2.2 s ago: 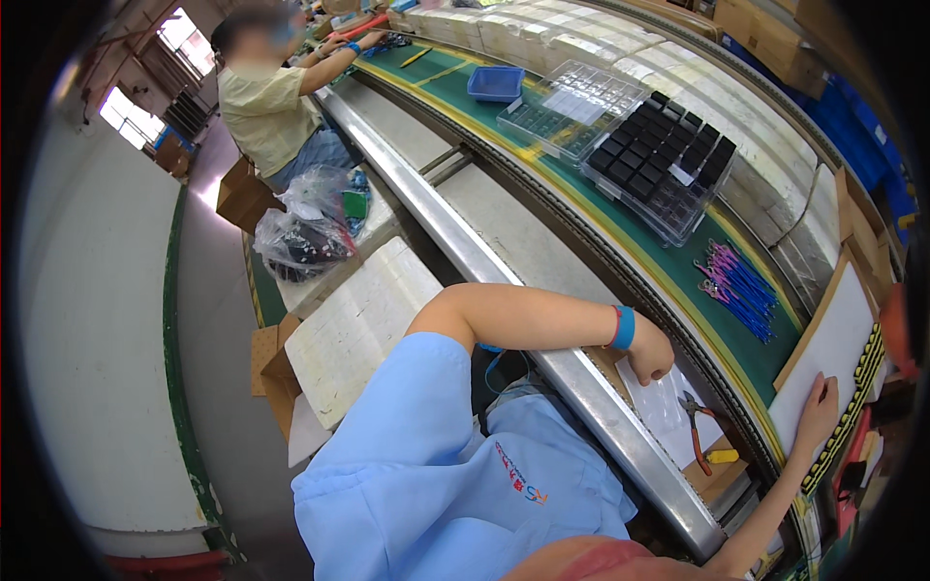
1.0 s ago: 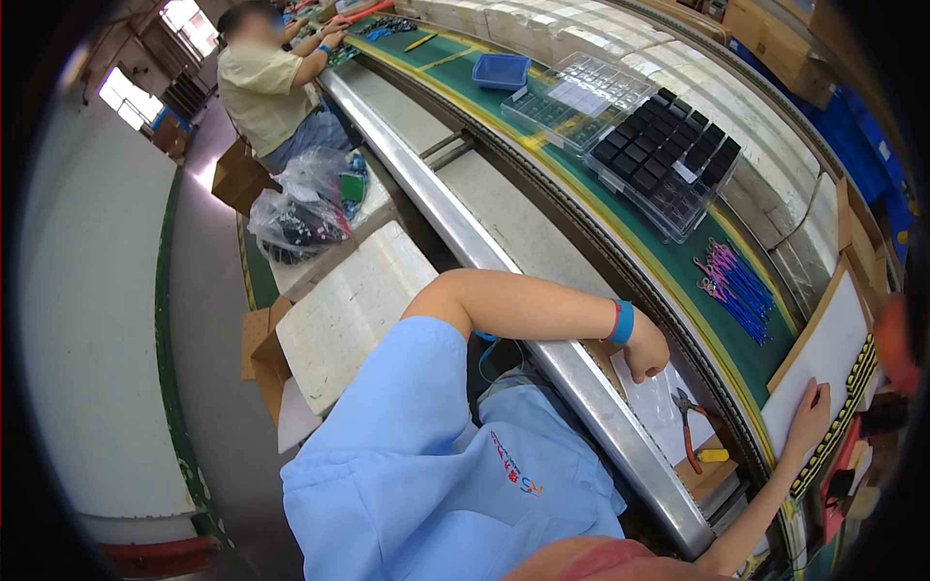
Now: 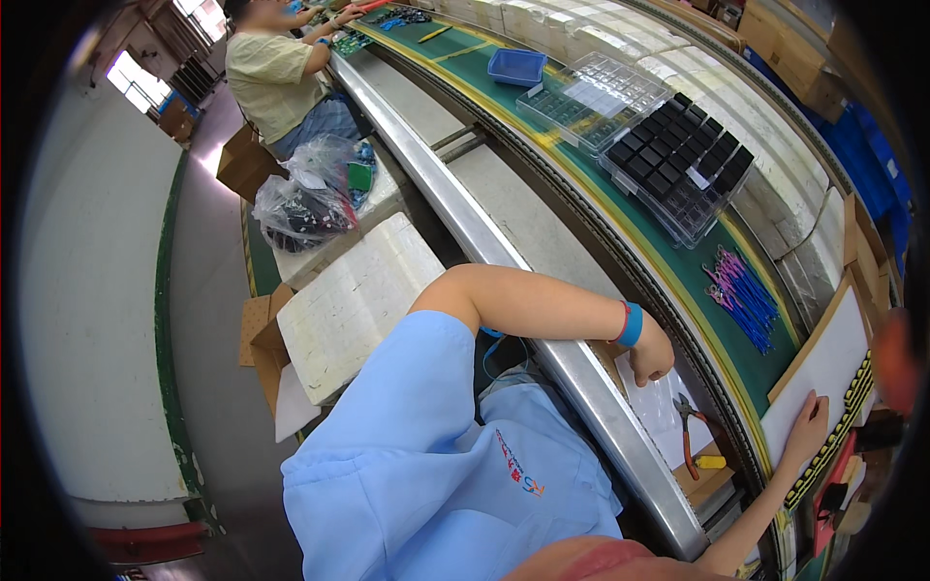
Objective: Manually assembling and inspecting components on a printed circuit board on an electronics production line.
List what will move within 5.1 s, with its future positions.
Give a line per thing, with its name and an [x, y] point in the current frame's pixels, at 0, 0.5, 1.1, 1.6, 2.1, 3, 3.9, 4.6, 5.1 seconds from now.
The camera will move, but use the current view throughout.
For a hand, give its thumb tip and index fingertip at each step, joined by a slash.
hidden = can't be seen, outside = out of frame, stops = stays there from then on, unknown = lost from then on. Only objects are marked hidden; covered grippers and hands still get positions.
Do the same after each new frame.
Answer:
green circuit board panel: [350, 42] [350, 42] [350, 42] [390, 107] [448, 130] [680, 376] [645, 371] stops
yellow and black transformer: hidden hidden hidden hidden hidden [804, 514] [751, 418] [718, 407] [719, 407]
yellow and black transformer: hidden hidden hidden hidden hidden hidden [758, 448] [762, 428] [764, 414]
right hand: [815, 393]/[812, 406] [815, 392]/[813, 408] [823, 397]/[818, 409] [804, 480]/[818, 476] [790, 490]/[808, 494] [810, 520]/[809, 504] [745, 427]/[749, 412] [712, 415]/[729, 403] [754, 414]/[751, 403]

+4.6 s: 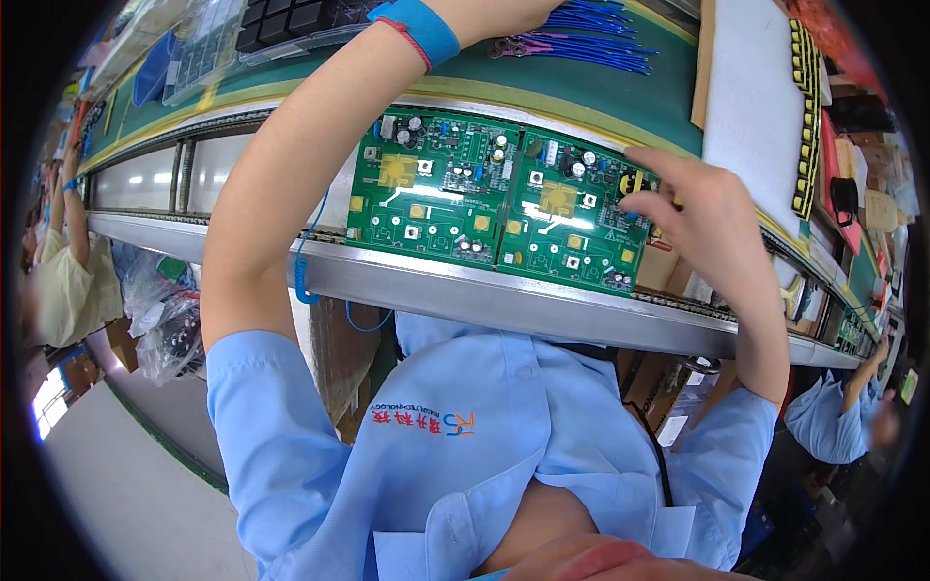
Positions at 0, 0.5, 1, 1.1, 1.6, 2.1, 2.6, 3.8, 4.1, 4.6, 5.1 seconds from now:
yellow and black transformer: [716, 180] [707, 160] [718, 169] [717, 169] [712, 168] [654, 202] [489, 143] [478, 141] stops
blue wire with ring terminal: hidden hidden [485, 12] [545, 142] [519, 35] [561, 94] stops
blue wire with ring terminal: hidden hidden hidden hidden hidden hidden hidden [355, 122] [363, 127] [353, 104] [343, 81]
left hand: outside outside [539, 115]/[542, 117] [535, 116]/[537, 118] [552, 137]/[543, 128] [580, 21]/[570, 4] outside [371, 98]/[363, 100] [382, 93]/[369, 97] [390, 78]/[400, 44] outside
right hand: [631, 198]/[645, 167] [691, 169]/[678, 152] [704, 178]/[694, 156] [703, 181]/[694, 157] [697, 180]/[691, 158] [660, 221]/[636, 183] [507, 161]/[472, 116] [563, 150]/[542, 99] [561, 151]/[541, 100] [502, 20]/outside outside

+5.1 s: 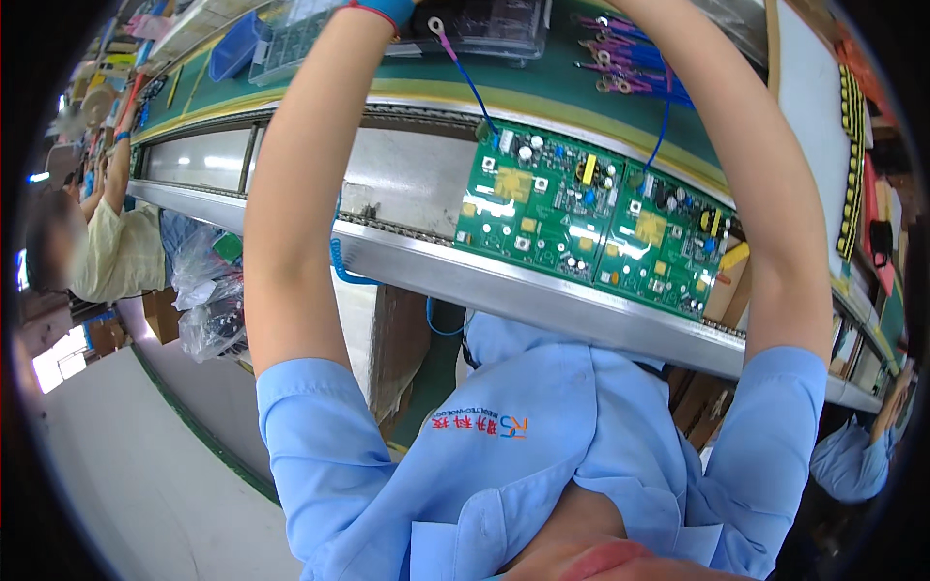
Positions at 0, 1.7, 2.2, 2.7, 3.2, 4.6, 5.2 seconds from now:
green circuit board panel: [604, 221] [604, 221] [604, 221] [604, 221] [604, 221] [604, 221] [625, 223]
black cube relay: hidden [516, 247] [506, 222] [495, 197] [484, 192] [489, 236] [510, 237]
black cube relay: hidden hidden [714, 284] [694, 295] [681, 295] [681, 290] [694, 284]
left hand: outside [536, 259]/[571, 219] [528, 267]/[562, 232] [511, 239]/[542, 171] [489, 228]/[511, 157] [470, 253]/[509, 216] [493, 254]/[533, 214]
right hand: outside [637, 304]/[633, 254] [687, 316]/[697, 268] [695, 316]/[689, 265] [678, 317]/[679, 265] [674, 314]/[681, 276] [683, 310]/[690, 270]

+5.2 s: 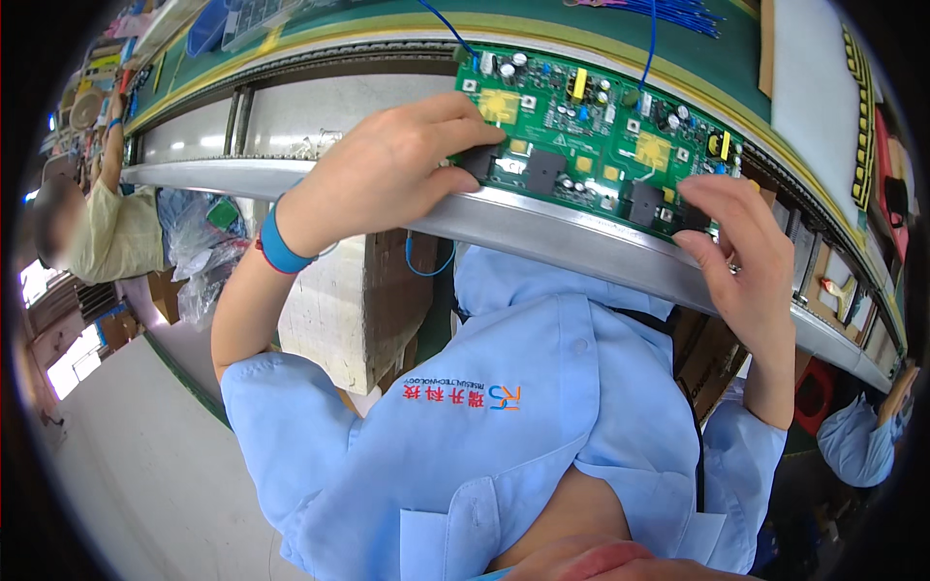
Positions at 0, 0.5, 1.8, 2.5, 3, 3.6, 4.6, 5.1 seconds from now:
green circuit board panel: [607, 142] [753, 215] hidden hidden hidden hidden hidden hidden
black cube relay: [477, 160] [678, 220] hidden hidden hidden hidden hidden hidden
black cube relay: [693, 215] [804, 289] hidden hidden hidden hidden hidden hidden
left hand: [460, 180]/[500, 133] [660, 211]/[682, 196] [664, 164]/[661, 148] [647, 144]/[650, 134] unknown
right hand: [679, 240]/[684, 192] [615, 254]/[610, 230] [835, 205]/[836, 205] [715, 56]/[736, 75] [809, 40]/[809, 61] [795, 58]/[802, 73] stops

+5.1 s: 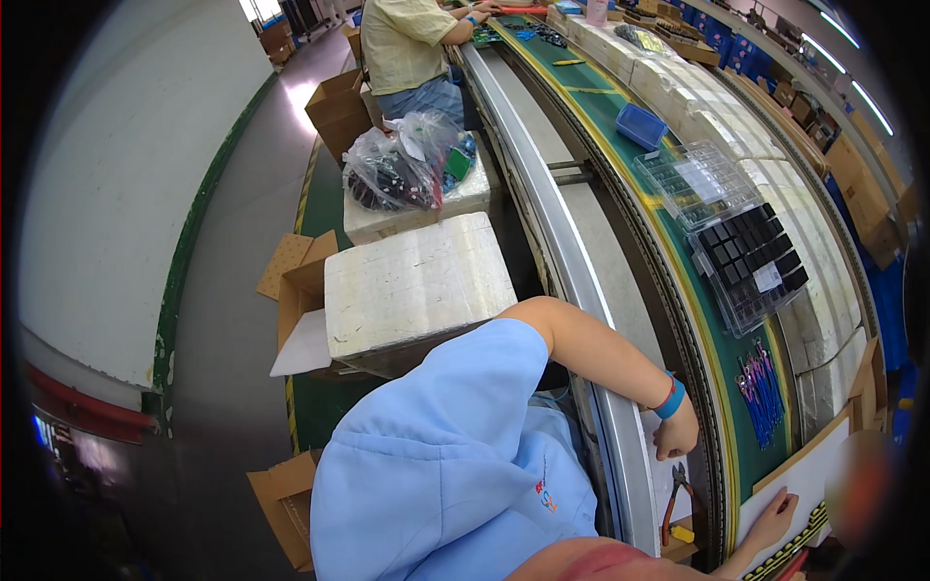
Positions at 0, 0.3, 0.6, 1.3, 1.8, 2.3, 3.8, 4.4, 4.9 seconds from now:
green circuit board panel: [487, 35] [487, 35] [487, 35] [487, 35] [487, 35] [533, 119] [657, 336] [683, 447] [683, 447]
black cube relay: hidden hidden hidden hidden hidden hidden [826, 395] [777, 492] [687, 495]
black cube relay: hidden hidden hidden hidden hidden hidden [820, 422] [768, 474] [695, 524]
left hand: [654, 460]/[662, 454] [656, 448]/[656, 433] [656, 453]/[662, 443] [658, 460]/[674, 454] [627, 159]/[632, 154] [508, 94]/[490, 83] [613, 292]/[605, 280] [751, 316]/[761, 305] [777, 250]/[799, 251]
right hand: [786, 490]/[781, 502] [787, 489]/[782, 501] [787, 490]/[781, 501] [786, 490]/[781, 503] [784, 502]/[779, 512] [797, 472]/[794, 486] [834, 403]/[833, 387] [773, 498]/[783, 471] [676, 517]/[718, 479]

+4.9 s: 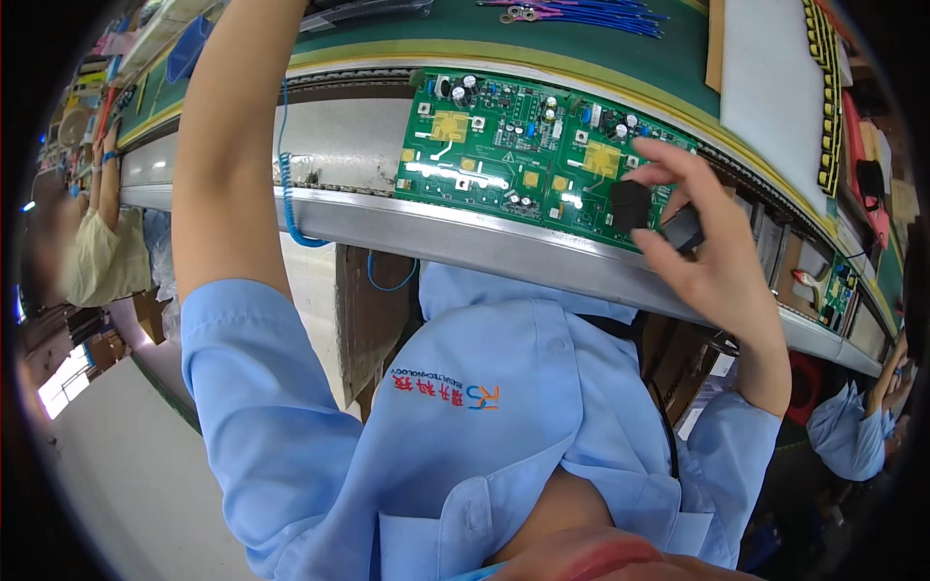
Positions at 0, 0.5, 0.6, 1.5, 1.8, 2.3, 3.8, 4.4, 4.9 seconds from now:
black cube relay: [629, 205] [599, 216] stops
black cube relay: [683, 228] hidden hidden hidden [632, 237] [677, 228] [652, 230] [641, 234] [641, 234]
black cube relay: hidden hidden hidden hidden [428, 153] [411, 157] [432, 177] stops
pair of blue wires with ring terminals: hidden hidden hidden hidden hidden hidden hidden outside [621, 70]
left hand: outside outside outside [475, 208]/[521, 162] [451, 198]/[495, 109] [425, 191]/[450, 113] [591, 12]/outside outside [609, 66]/[608, 61]
right hand: [649, 238]/[644, 147] [608, 242]/[582, 155] [606, 242]/[578, 155] [606, 239]/[601, 194] [600, 236]/[596, 193] [636, 246]/[641, 206] [651, 255]/[648, 199] [812, 65]/[816, 38] unknown

